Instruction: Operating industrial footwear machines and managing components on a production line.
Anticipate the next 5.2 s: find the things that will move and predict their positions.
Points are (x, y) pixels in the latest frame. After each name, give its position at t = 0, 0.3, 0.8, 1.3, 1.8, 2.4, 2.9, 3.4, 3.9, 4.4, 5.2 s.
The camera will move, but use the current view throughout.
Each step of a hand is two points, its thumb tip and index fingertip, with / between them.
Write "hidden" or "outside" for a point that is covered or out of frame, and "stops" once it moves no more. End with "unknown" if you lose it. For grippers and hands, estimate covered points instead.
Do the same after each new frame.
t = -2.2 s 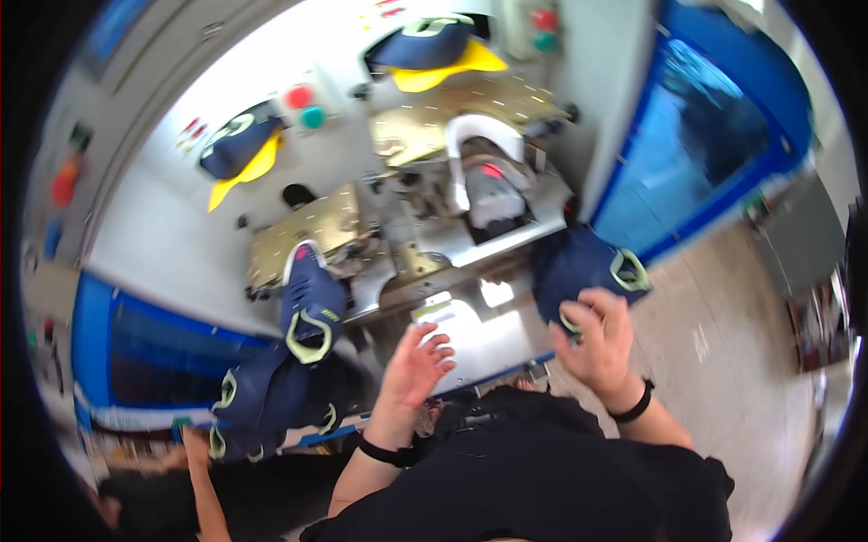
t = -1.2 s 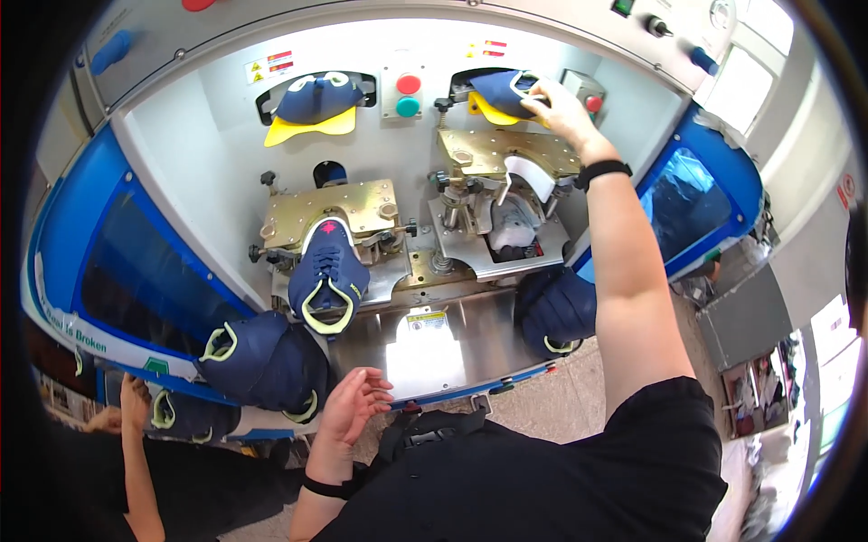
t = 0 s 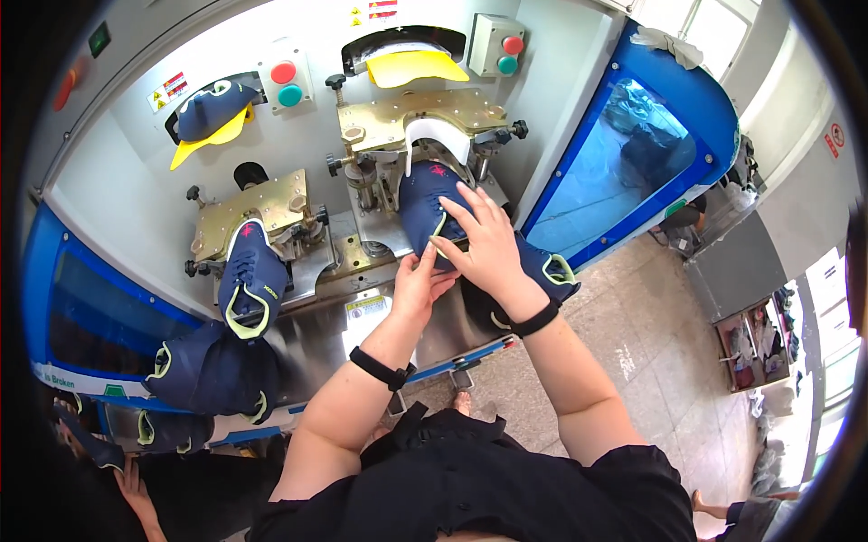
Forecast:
navy shoe upper with lime collar: (213, 110) (213, 110) (213, 110) (213, 110) (213, 110) (213, 110) (209, 115) (248, 282) (242, 272) stops
left hand: (430, 242)/(434, 251) (429, 245)/(435, 255) (433, 245)/(441, 262) (428, 250)/(435, 269) (429, 255)/(435, 271) (322, 352)/(332, 369) (309, 362)/(323, 370) (259, 344)/(281, 332) (248, 315)/(273, 302) (248, 314)/(273, 304) (241, 315)/(262, 305)
right hand: (442, 236)/(453, 200) (431, 241)/(439, 207) (419, 222)/(428, 194) (420, 228)/(427, 193) (422, 231)/(428, 196) (314, 253)/(318, 240) (196, 139)/(216, 119) (268, 360)/(272, 348) (238, 317)/(234, 278) (234, 317)/(235, 280) (228, 318)/(233, 278)

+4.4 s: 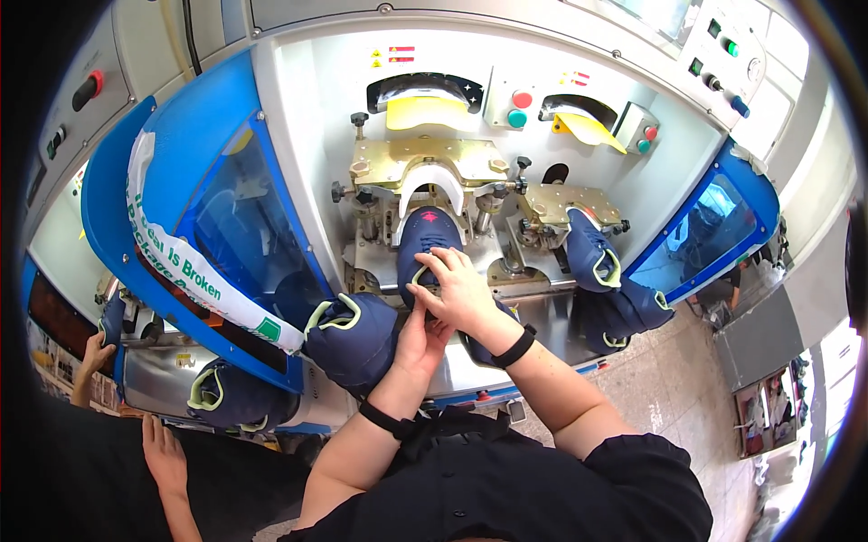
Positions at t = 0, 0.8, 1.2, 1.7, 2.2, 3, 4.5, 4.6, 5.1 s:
navy shoe upper with lime collar: (488, 341) (488, 341) (488, 341) (488, 341) (498, 330) (515, 329) (647, 293) stops
left hand: (416, 292)/(435, 291) (406, 292)/(422, 290) (408, 295)/(433, 297) (406, 310)/(431, 310) (452, 331)/(447, 327) (504, 344)/(508, 336) (601, 306)/(581, 319) (594, 310)/(573, 323) (510, 336)/(509, 338)
right hand: (414, 290)/(423, 256) (408, 289)/(419, 253) (408, 272)/(423, 239) (410, 285)/(424, 244) (504, 353)/(500, 324) (600, 328)/(607, 312) (662, 311)/(681, 290) (662, 315)/(685, 293) (618, 340)/(624, 336)

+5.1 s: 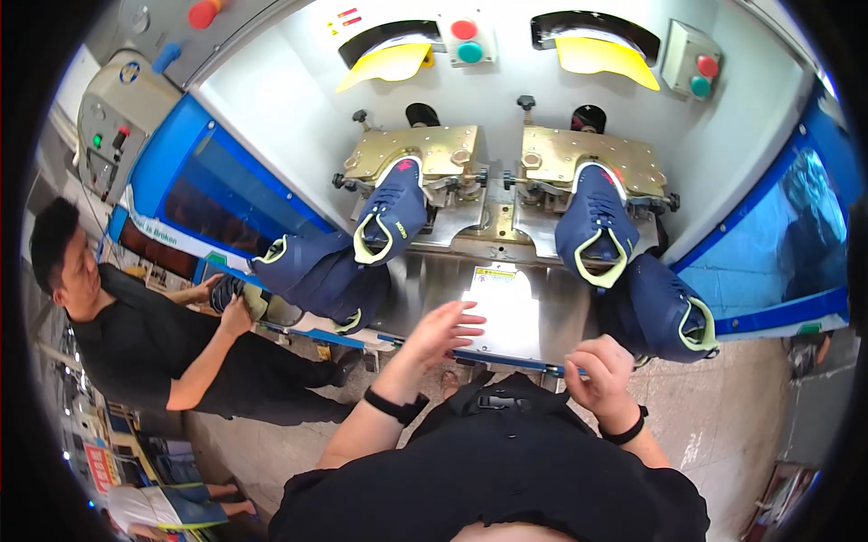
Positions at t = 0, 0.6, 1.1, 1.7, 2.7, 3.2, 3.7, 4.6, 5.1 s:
left hand: (462, 303)/(475, 305) (363, 256)/(385, 252) (361, 248)/(396, 252) (349, 238)/(383, 249) (355, 239)/(386, 247) (362, 230)/(383, 230) stops
right hand: (567, 359)/(573, 359) (454, 368)/(440, 328) (455, 364)/(440, 325) (439, 356)/(426, 320) (437, 340)/(425, 324) stops

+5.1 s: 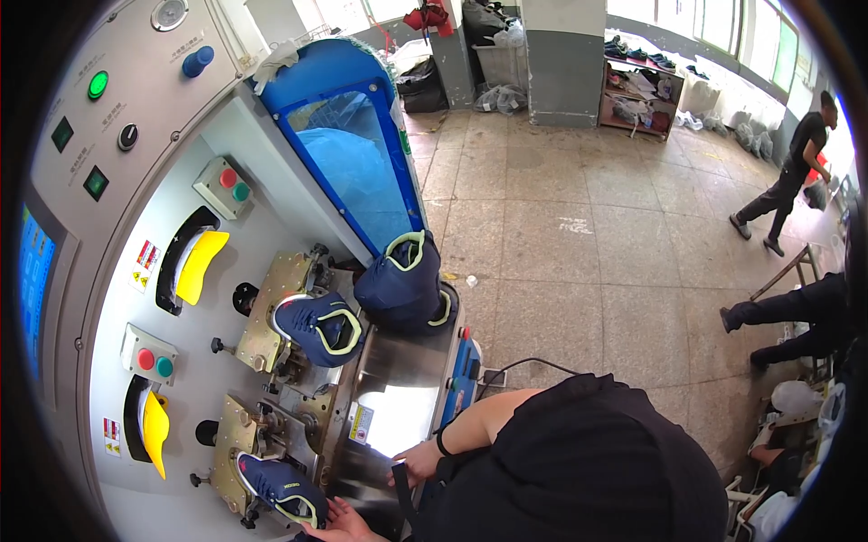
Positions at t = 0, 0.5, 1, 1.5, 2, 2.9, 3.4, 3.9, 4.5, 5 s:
navy shoe upper with lime collar: (282, 489) (278, 489) (281, 476) (326, 339) (323, 334) (304, 344) (274, 375) (380, 340) (392, 260) (387, 390)
stack of navy shoe uppers: (404, 293) (404, 293) (404, 293) (404, 293) (404, 293) (404, 293) (404, 293) (404, 293) (416, 307) (412, 356)
left hand: (302, 521)/(309, 506) (290, 516)/(297, 503) (319, 502)/(333, 472) (346, 368)/(361, 363) (349, 344)/(359, 345) (323, 365)/(329, 359) (318, 409)/(302, 390) (394, 401)/(381, 370) (398, 266)/(416, 272) (387, 439)/(381, 425)
right hand: (424, 480)/(402, 490) (420, 481)/(404, 487) (433, 474)/(418, 478) (460, 375)/(429, 368) (461, 383)/(435, 360) (449, 354)/(453, 365) (290, 368)/(281, 371) (419, 328)/(390, 317) (441, 279)/(439, 296) (419, 306)/(436, 322)

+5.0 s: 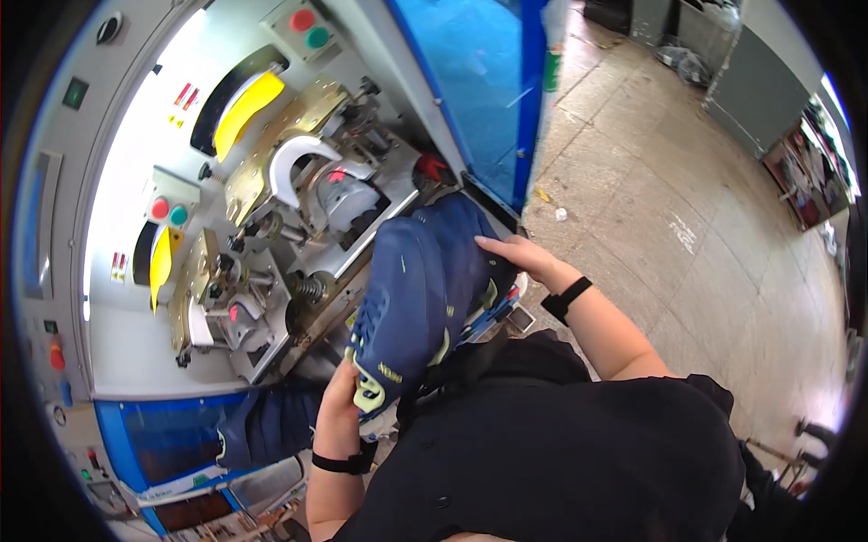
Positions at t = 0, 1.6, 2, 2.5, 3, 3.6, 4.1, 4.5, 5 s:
navy shoe upper with lime collar: (397, 309) (375, 382) hidden hidden hidden hidden hidden hidden hidden
stack of navy shoe uppers: (448, 278) (414, 331) (429, 360) (579, 403) (671, 464) (680, 528) outside outside hidden
left hand: (366, 362)/(372, 339) (362, 387)/(374, 367) (366, 406)/(398, 385) (493, 402)/(510, 362) (654, 419)/(650, 428) (713, 485)/(700, 485) (742, 505)/(730, 504) (722, 529)/(716, 527) outside
right hand: (480, 243)/(490, 262) (422, 330)/(438, 288) (412, 401)/(430, 373) (539, 473)/(582, 444) (677, 504)/(691, 487) outside outside outside unknown

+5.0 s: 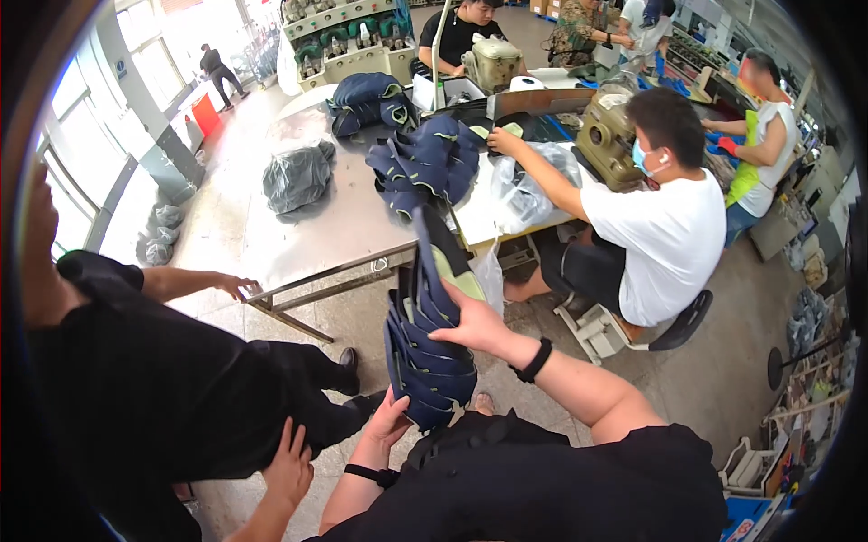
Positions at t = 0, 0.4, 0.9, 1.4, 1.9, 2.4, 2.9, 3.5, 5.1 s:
stack of navy shoe uppers: (431, 332) (338, 227) (361, 198) (384, 182) (384, 180) (384, 180) hidden hidden hidden
left hand: (408, 399)/(409, 375) (350, 297)/(353, 287) (357, 223)/(339, 236) (381, 198)/(360, 208) (354, 193)/(346, 194) (511, 229)/(515, 216) (646, 411)/(655, 408) (719, 445)/(721, 445) unknown
right hand: (433, 337)/(441, 278) (333, 227)/(326, 188) (356, 189)/(368, 177) (372, 162)/(371, 143) (456, 271)/(462, 265) (507, 384)/(517, 380) (543, 472)/(549, 475) (534, 537)/(523, 537) unknown

